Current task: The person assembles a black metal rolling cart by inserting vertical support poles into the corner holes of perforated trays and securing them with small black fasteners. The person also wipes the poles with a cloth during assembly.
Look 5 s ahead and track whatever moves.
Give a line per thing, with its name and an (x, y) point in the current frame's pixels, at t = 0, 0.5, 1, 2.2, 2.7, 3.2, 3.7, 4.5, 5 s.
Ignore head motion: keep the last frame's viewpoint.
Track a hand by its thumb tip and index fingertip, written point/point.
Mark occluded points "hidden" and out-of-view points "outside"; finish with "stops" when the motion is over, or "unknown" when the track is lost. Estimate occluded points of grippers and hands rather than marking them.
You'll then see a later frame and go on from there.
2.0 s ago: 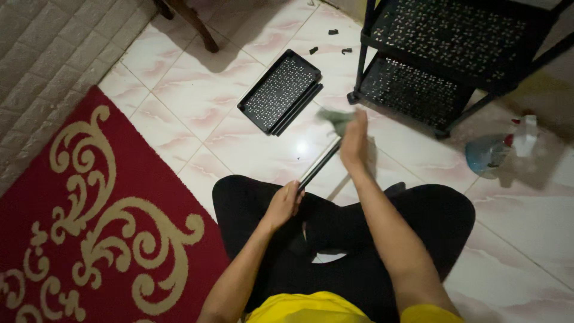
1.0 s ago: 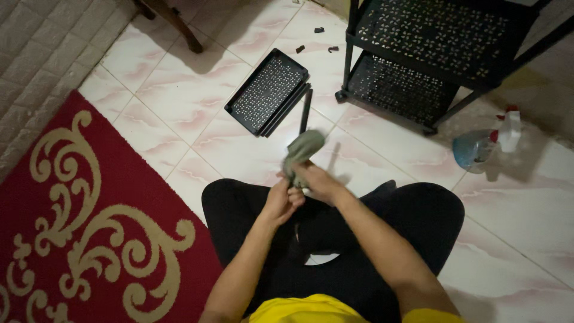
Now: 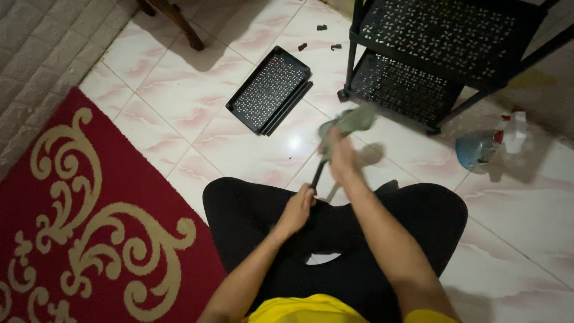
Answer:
black support pole: (324, 159) (293, 162) (258, 121) (310, 159) (307, 149) (311, 151) (307, 127) (327, 155) (329, 156)
green cloth: (345, 125) (291, 162) (336, 119) (322, 149) (295, 174) (310, 157) (311, 142) (343, 120) (360, 116)
left hand: (310, 191)/(311, 189) (277, 158)/(269, 154) (241, 143)/(245, 145) (284, 171)/(286, 184) (281, 173)/(286, 183) (285, 175)/(288, 186) (286, 159)/(289, 167) (307, 175)/(306, 183) (303, 179)/(302, 189)
right hand: (330, 134)/(325, 133) (300, 172)/(304, 167) (332, 142)/(341, 135) (321, 142)/(319, 139) (304, 156)/(299, 149) (306, 154)/(310, 134) (307, 155)/(306, 163) (340, 130)/(330, 135) (354, 120)/(344, 126)

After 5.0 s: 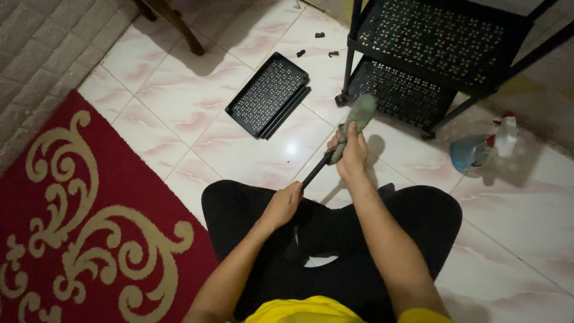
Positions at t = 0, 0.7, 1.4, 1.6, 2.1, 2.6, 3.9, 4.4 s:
black support pole: (325, 161) (310, 155) (302, 134) (323, 164) (303, 163) (274, 143) (311, 148) (305, 171)
green cloth: (355, 121) (287, 160) (299, 155) (337, 146) (277, 182) (355, 116) (304, 149) (300, 175)
left hand: (300, 185)/(299, 194) (284, 168)/(279, 171) (287, 169)/(288, 168) (309, 189)/(304, 189) (273, 174)/(274, 173) (242, 163)/(247, 173) (303, 174)/(306, 183) (278, 175)/(272, 168)
right hand: (349, 125)/(339, 131) (305, 162)/(294, 159) (290, 165)/(285, 179) (337, 139)/(328, 144) (282, 181)/(271, 166) (347, 124)/(365, 120) (305, 152)/(302, 146) (311, 184)/(316, 177)

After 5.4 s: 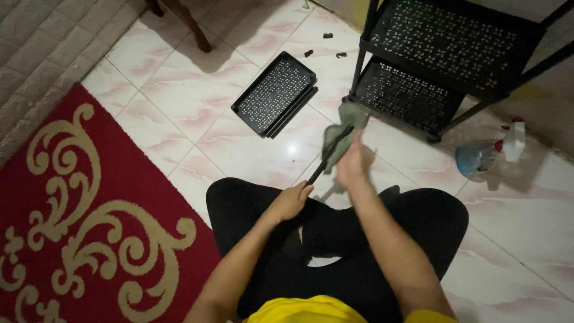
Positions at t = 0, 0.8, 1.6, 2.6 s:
black support pole: (327, 159) (300, 163) (338, 163) (296, 129)
green cloth: (343, 133) (352, 141) (369, 127) (314, 154)
left hand: (310, 183)/(308, 181) (276, 186)/(274, 189) (308, 191)/(304, 195) (289, 165)/(286, 162)
right hand: (351, 138)/(338, 133) (324, 168)/(317, 145) (383, 120)/(365, 121) (318, 152)/(315, 152)

